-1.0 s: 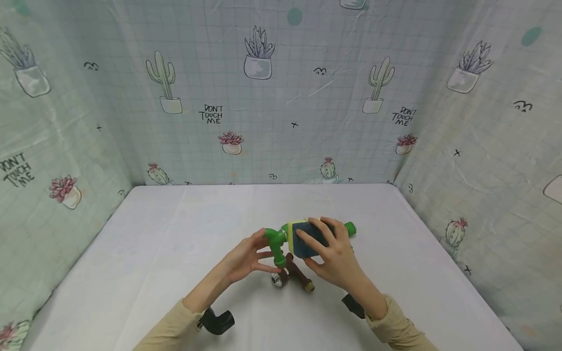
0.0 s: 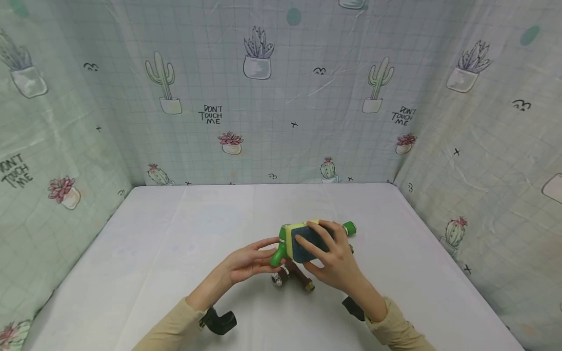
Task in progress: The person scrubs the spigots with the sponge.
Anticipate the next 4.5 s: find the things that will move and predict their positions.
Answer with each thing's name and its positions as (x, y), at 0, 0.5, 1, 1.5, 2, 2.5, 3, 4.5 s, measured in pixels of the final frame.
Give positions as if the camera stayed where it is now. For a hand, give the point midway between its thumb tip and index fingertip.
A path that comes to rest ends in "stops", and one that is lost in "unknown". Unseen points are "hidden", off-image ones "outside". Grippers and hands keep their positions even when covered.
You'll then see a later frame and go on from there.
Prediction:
yellow and dark green sponge: (306, 241) (308, 239) (304, 232) (307, 229) (301, 236) (299, 243) (293, 242) (313, 241)
right hand: (297, 250) (297, 246) (295, 237) (299, 236) (293, 245) (293, 251) (283, 249) (304, 247)

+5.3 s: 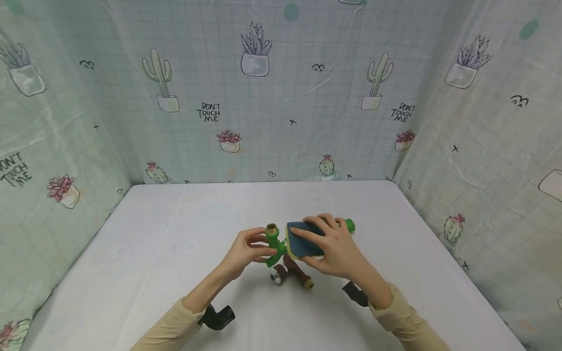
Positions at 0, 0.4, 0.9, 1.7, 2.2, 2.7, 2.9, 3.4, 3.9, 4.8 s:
green plastic spigot: (276, 247) (278, 251) (271, 244) (248, 230) (236, 226) (236, 230) stops
yellow and dark green sponge: (306, 239) (303, 235) (300, 239) (314, 246) (316, 245) (315, 245) (314, 245) (317, 245) (325, 248) (339, 254)
left hand: (274, 243) (278, 249) (267, 237) (235, 223) (218, 221) (223, 226) (222, 226) (206, 230) (212, 224) (294, 257)
right hand: (294, 245) (290, 243) (290, 248) (305, 254) (307, 252) (306, 251) (306, 252) (307, 252) (315, 253) (330, 260)

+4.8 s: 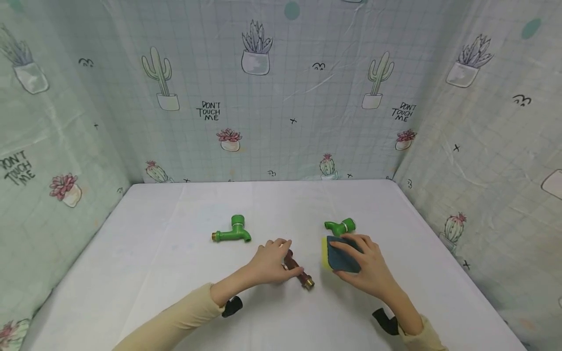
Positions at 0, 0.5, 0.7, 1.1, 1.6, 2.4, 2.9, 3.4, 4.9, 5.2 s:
yellow and dark green sponge: (341, 253) (344, 253) (345, 253) (346, 254) (341, 256) (322, 255) (318, 254) (311, 252) (303, 245) (298, 250)
brown spigot: (294, 268) (301, 275) (301, 274) (302, 279) (289, 258) (288, 250) (289, 250) (284, 254) (283, 256) (280, 245)
left hand: (295, 256) (304, 271) (305, 272) (304, 272) (293, 258) (280, 243) (287, 254) (283, 244) (279, 235) (275, 231)
right hand: (332, 259) (335, 258) (336, 258) (337, 259) (332, 261) (313, 262) (308, 262) (301, 260) (292, 252) (288, 259)

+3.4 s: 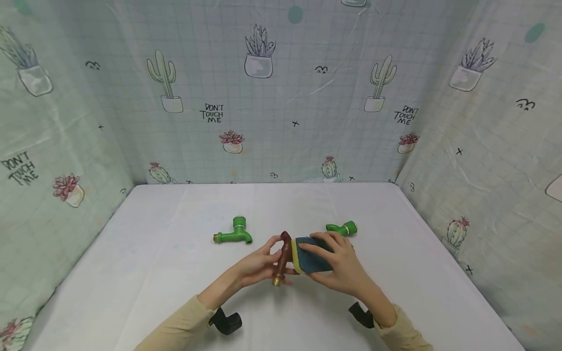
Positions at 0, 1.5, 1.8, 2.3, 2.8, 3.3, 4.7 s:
yellow and dark green sponge: (312, 254) (304, 247) (298, 252) (302, 247) (302, 238) (298, 246) (311, 240)
left hand: (284, 246) (280, 236) (276, 232) (278, 238) (277, 244) (275, 235) (270, 233)
right hand: (302, 262) (293, 253) (289, 261) (291, 253) (290, 243) (288, 255) (301, 247)

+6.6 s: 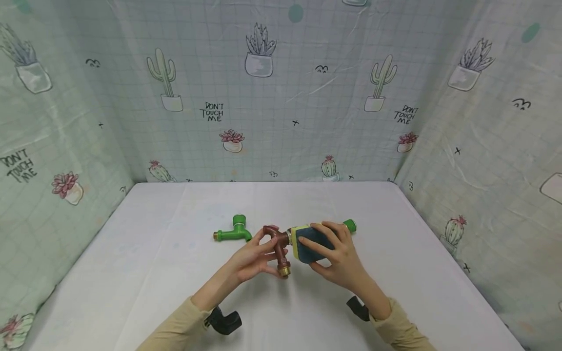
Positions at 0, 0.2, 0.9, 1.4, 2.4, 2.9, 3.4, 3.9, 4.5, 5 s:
yellow and dark green sponge: (310, 244) (308, 244) (312, 241) (321, 239) (309, 248) (306, 249) (308, 251) (310, 244) (311, 238) (303, 247)
brown spigot: (280, 245) (281, 245) (282, 243) (281, 242) (287, 254) (290, 257) (286, 245) (288, 248) (287, 245) (283, 242)
left hand: (273, 232) (276, 234) (276, 234) (274, 235) (282, 242) (286, 243) (276, 234) (276, 235) (273, 231) (271, 230)
right hand: (301, 251) (298, 255) (304, 250) (313, 247) (302, 255) (299, 256) (298, 258) (300, 250) (300, 243) (294, 255)

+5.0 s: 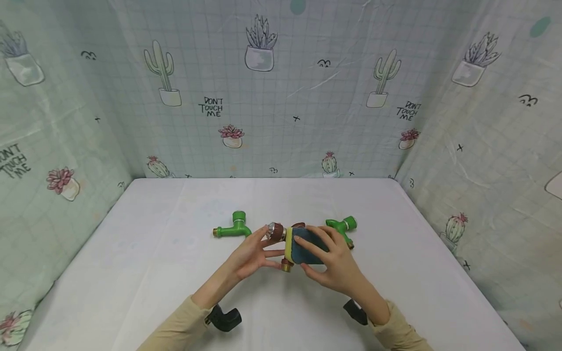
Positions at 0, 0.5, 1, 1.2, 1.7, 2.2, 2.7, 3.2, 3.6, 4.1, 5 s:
yellow and dark green sponge: (305, 246) (304, 250) (310, 240) (312, 237) (319, 226) (321, 224) (313, 238) (315, 236) (318, 229) (318, 232) (321, 222)
brown spigot: (284, 240) (282, 244) (289, 241) (292, 242) (298, 240) (298, 240) (293, 238) (292, 241) (294, 246) stops
left hand: (272, 228) (274, 232) (275, 232) (277, 235) (278, 238) (279, 236) (277, 235) (277, 237) (278, 242) stops
right hand: (296, 253) (295, 261) (299, 247) (301, 240) (314, 229) (316, 227) (309, 243) (311, 241) (316, 228) (309, 237) (312, 227)

